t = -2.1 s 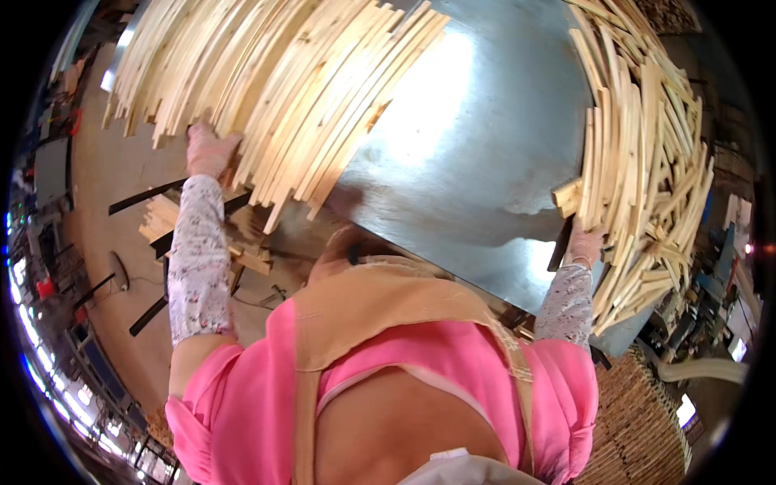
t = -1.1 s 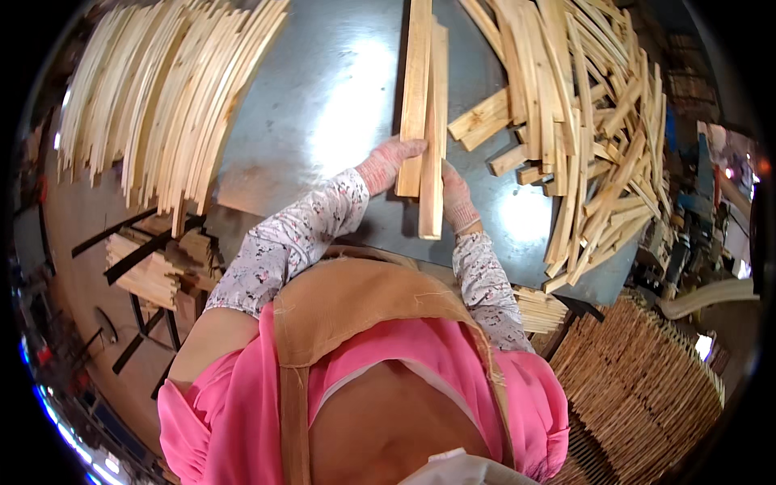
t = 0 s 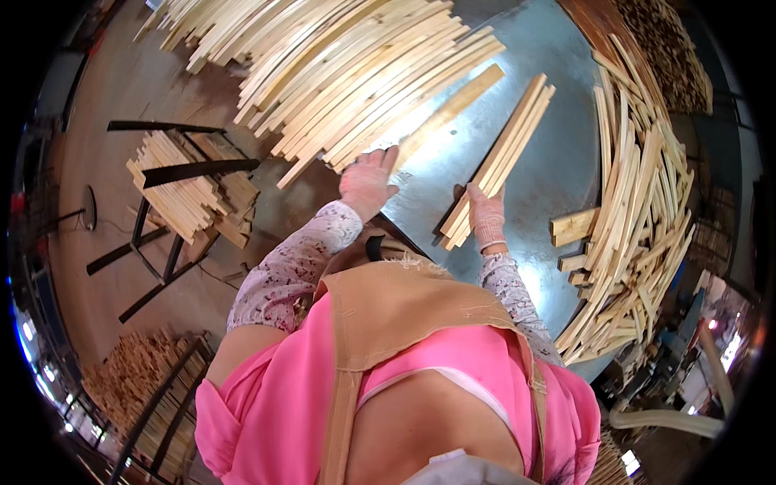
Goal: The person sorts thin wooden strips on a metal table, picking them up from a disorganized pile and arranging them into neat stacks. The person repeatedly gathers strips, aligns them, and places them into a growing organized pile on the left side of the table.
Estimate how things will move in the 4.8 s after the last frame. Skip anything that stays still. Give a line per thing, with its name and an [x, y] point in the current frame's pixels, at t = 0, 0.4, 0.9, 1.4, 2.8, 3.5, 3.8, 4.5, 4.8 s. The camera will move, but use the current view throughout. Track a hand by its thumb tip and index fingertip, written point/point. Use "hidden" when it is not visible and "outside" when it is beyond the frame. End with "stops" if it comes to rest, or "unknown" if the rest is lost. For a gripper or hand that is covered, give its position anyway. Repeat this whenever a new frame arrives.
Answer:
bundle of wooden strips: [500, 158] [419, 119] [432, 114] [432, 114] [432, 114] hidden hidden hidden hidden
knotty wooden strip: [446, 115] [390, 53] hidden hidden hidden hidden hidden hidden hidden
bundle of wooden strips: hidden hidden [630, 209] [612, 198] [526, 193] [510, 168] [439, 117] [425, 125] [425, 125]
wooden strip: hidden hidden hidden hidden hidden [512, 173] [531, 166] [540, 141] [515, 151]
few wooden strips: hidden hidden hidden hidden hidden [562, 200] [562, 200] [593, 153] [570, 171]
left hand: [397, 190]/[394, 150] [335, 120]/[325, 112] [288, 81]/[275, 39] [588, 208]/[578, 190] [501, 204]/[496, 190] [417, 168]/[410, 143] [416, 161]/[408, 133] [491, 198]/[495, 171] [485, 183]/[488, 173]
right hand: [470, 184]/[489, 176] [363, 159]/[417, 148] [560, 211]/[580, 209] [616, 225]/[620, 231] [511, 232]/[528, 232] [482, 215]/[518, 206] [413, 181]/[431, 164] [558, 189]/[584, 193] [548, 189]/[556, 182]

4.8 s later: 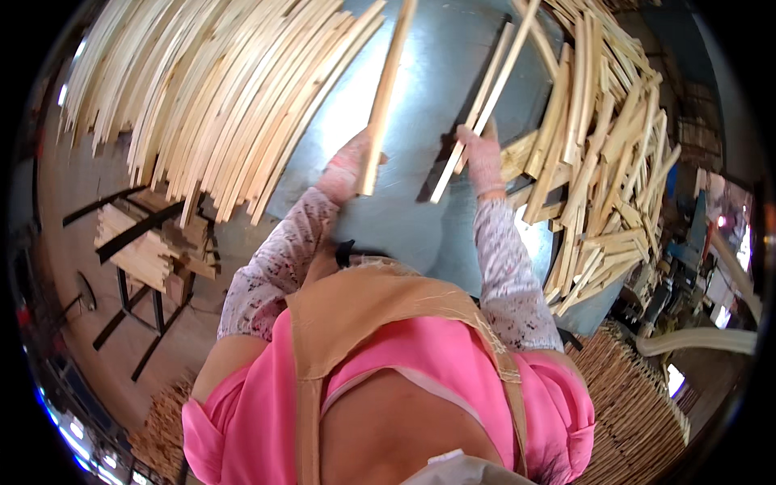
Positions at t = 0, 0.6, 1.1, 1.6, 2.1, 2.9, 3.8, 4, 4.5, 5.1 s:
wooden strip: [386, 97] [322, 123] [329, 115] [344, 103] [239, 89] hidden hidden hidden hidden hidden
few wooden strips: [487, 97] [400, 128] [409, 130] [376, 136] [331, 103] [331, 103] [331, 103] [331, 103] [331, 103] hidden
bundle of wooden strips: hidden hidden hidden hidden hidden [592, 81] [483, 105] [471, 111] [421, 130] [318, 123]
pair of wooden strips: hidden hidden hidden hidden hidden hidden [554, 120] [560, 92] [454, 116] [340, 92]
left hand: [373, 145]/[382, 131] [329, 211]/[323, 179] [296, 193]/[278, 158] [322, 199]/[314, 168] [294, 139]/[293, 92] [277, 79]/[268, 45] [463, 107]/[483, 123] [452, 121]/[465, 134] [411, 162]/[411, 159] [362, 182]/[349, 154]
right hand: [460, 126]/[475, 115] [369, 170]/[386, 151] [381, 179]/[401, 154] [340, 178]/[355, 145] [320, 133]/[332, 123] [546, 128]/[578, 126] [518, 179]/[542, 170] [520, 143]/[543, 137] [414, 169]/[424, 149] [336, 143]/[338, 139]

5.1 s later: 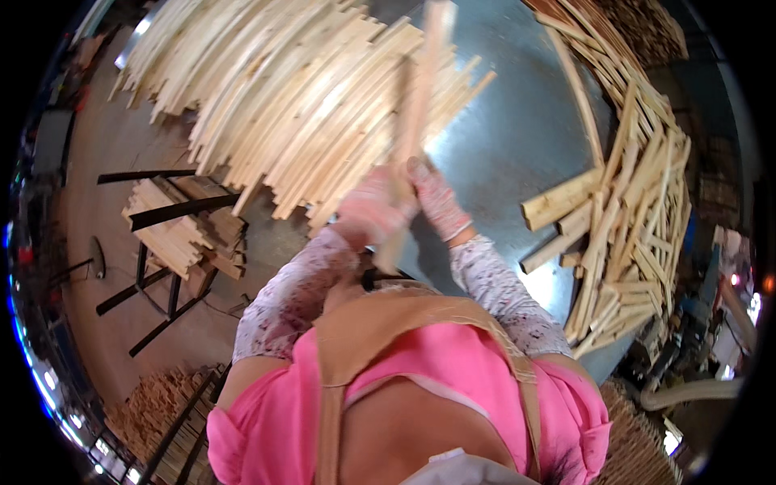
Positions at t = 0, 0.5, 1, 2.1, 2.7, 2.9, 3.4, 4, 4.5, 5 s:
bundle of wooden strips: [394, 145] [410, 147] [464, 147] [464, 147] [464, 147] hidden hidden hidden hidden hidden
wooden strip: hidden hidden [655, 187] [607, 237] [591, 321] [591, 381] [510, 402] hidden hidden hidden
wooden strip: hidden hidden hidden [615, 207] [615, 207] [615, 207] [608, 203] [600, 199] [558, 182] [476, 186]
wooden strip: hidden hidden hidden [592, 301] [592, 301] [592, 301] [592, 301] [592, 301] [576, 295] [608, 212]
left hand: [427, 205]/[415, 179] [266, 109]/[262, 100] [401, 99]/[396, 68] [362, 187]/[358, 149] [377, 180]/[371, 145] [399, 185]/[392, 151] [562, 236]/[568, 209] [576, 247]/[582, 220] [550, 226]/[545, 204] [469, 222]/[467, 217]
right hand: [406, 166]/[404, 164] [444, 138]/[460, 113] [622, 194]/[633, 202] [581, 289]/[581, 282] [569, 338]/[565, 329] [561, 374]/[560, 377] [497, 393]/[490, 395] [556, 399]/[559, 401] [599, 301]/[603, 290] [595, 248]/[611, 234]

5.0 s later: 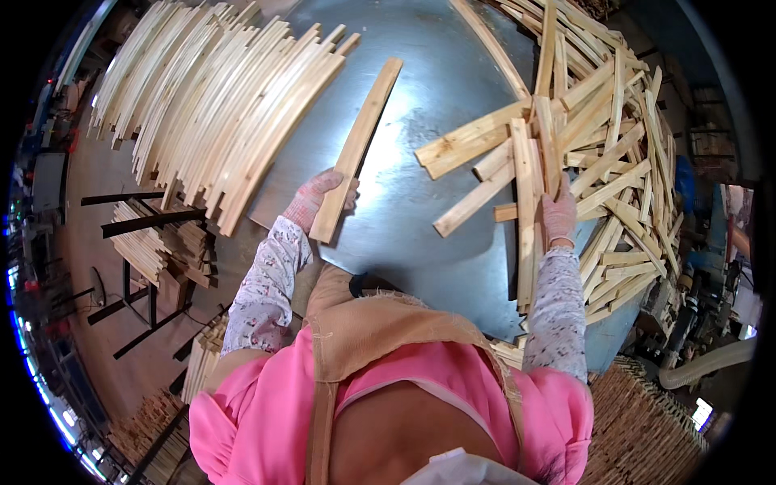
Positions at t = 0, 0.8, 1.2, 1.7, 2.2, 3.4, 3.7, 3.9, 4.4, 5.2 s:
wooden strip: [358, 145] [291, 140] [291, 140] [291, 140] hidden hidden hidden hidden hidden hidden
wooden strip: [548, 145] [307, 106] [211, 86] hidden hidden hidden hidden hidden hidden hidden
pair of wooden strips: [527, 212] hidden hidden [522, 179] [524, 212] [347, 142] [330, 139] [322, 133] [328, 112] [328, 112]
wooden strip: hidden hidden hidden [602, 171] [516, 136] [323, 126] [311, 88] [329, 47] outside outside
wooden strip: [493, 46] [493, 46] [493, 46] [493, 46] [493, 46] [493, 46] [493, 46] [493, 46] [466, 17] [509, 61]
left hand: [341, 178]/[350, 178] [308, 169]/[305, 162] [191, 120]/[188, 119] [250, 92]/[243, 75] [480, 117]/[489, 101] [321, 175]/[314, 164] [287, 176]/[290, 163] [297, 128]/[299, 120] outside [301, 166]/[296, 128]
right hand: [543, 193]/[561, 172] [301, 104]/[306, 109] [315, 98]/[324, 78] [512, 235]/[548, 222] [502, 283]/[534, 264] [336, 159]/[342, 160] [309, 180]/[326, 171] [295, 190]/[307, 176] [490, 66]/[502, 59] [506, 89]/[503, 87]

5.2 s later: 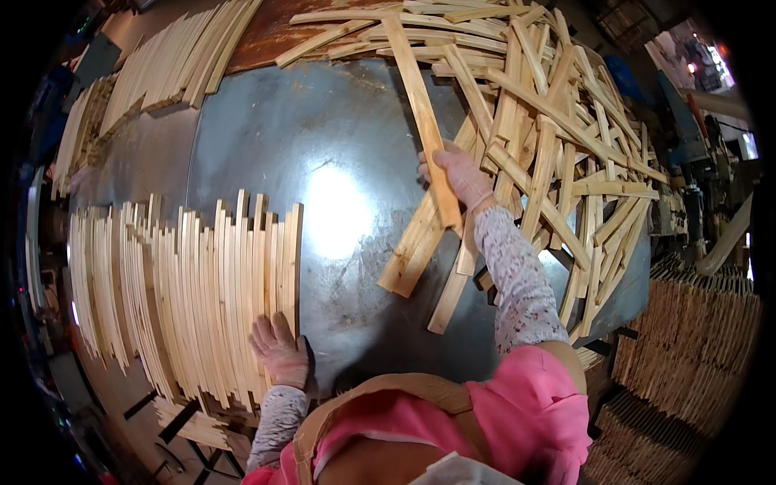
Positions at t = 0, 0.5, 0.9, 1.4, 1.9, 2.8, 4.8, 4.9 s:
wooden strip: [422, 121] [329, 113] [242, 44] [242, 44] [242, 44] hidden hidden hidden
wooden strip: [470, 95] [470, 95] [463, 118] [424, 200] [359, 251] [388, 272] [233, 41] [233, 41]
wooden strip: hidden hidden [464, 175] [492, 235] [518, 285] [371, 294] [245, 40] [245, 40]
wooden strip: hidden hidden hidden hidden [480, 218] [493, 229] [240, 56] [240, 56]
wooden strip: [321, 41] [321, 41] [321, 41] hidden hidden hidden [360, 68] [360, 73]
left hand: [296, 337]/[271, 314] [334, 197]/[329, 183] [351, 141]/[340, 126] [416, 260]/[419, 254] [354, 312]/[351, 303] [372, 343]/[370, 318] [326, 103]/[322, 84] [329, 111]/[324, 90]
right hand: [434, 152]/[428, 147] [438, 123]/[449, 106] [480, 190]/[492, 162] [467, 230]/[473, 203] [532, 289]/[536, 267] [524, 285]/[538, 268] [464, 175]/[472, 154] [472, 183]/[477, 161]

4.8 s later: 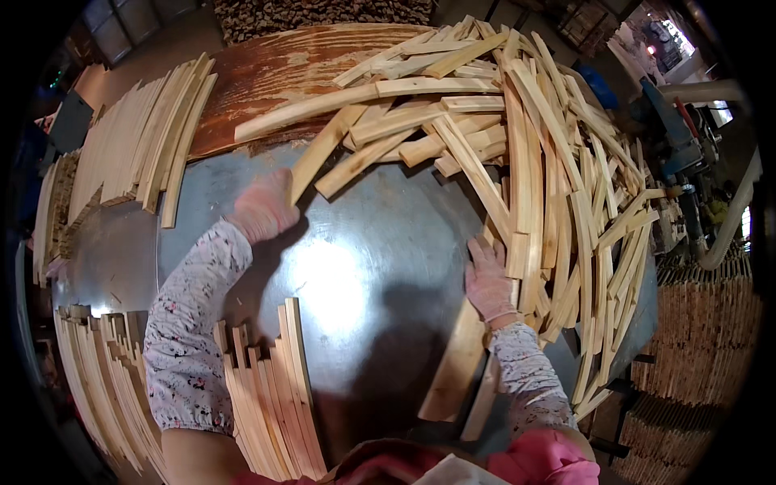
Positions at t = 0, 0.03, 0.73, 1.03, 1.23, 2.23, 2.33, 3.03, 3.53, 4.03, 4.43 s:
wooden strip: [325, 148] [325, 156] [453, 363] [444, 378] [412, 421] [308, 395] [308, 395] hidden hidden hidden hidden
wooden strip: [306, 112] [306, 117] [436, 321] [431, 322] [444, 343] [323, 402] [323, 381] [330, 314] [312, 367] [405, 328] [571, 307]
wooden strip: hidden hidden hidden hidden hidden [456, 159] [439, 178] hidden hidden hidden hidden
left hand: [290, 206]/[281, 179] [294, 217]/[284, 187] [445, 414]/[421, 384] [427, 430]/[404, 409] outside/[366, 477] [331, 473]/[301, 469] [351, 444]/[335, 432] [352, 422]/[331, 409] [329, 470]/[329, 450] [436, 473]/[413, 446] [552, 425]/[554, 400]
right hand: [464, 264]/[469, 237] [474, 272]/[477, 245] [569, 303]/[566, 286] [435, 214]/[427, 189] [423, 238]/[441, 227] [442, 233]/[460, 207] [436, 280]/[449, 251] [465, 195]/[463, 203] [353, 467]/[353, 438] [417, 437]/[402, 419] [611, 389]/[592, 383]

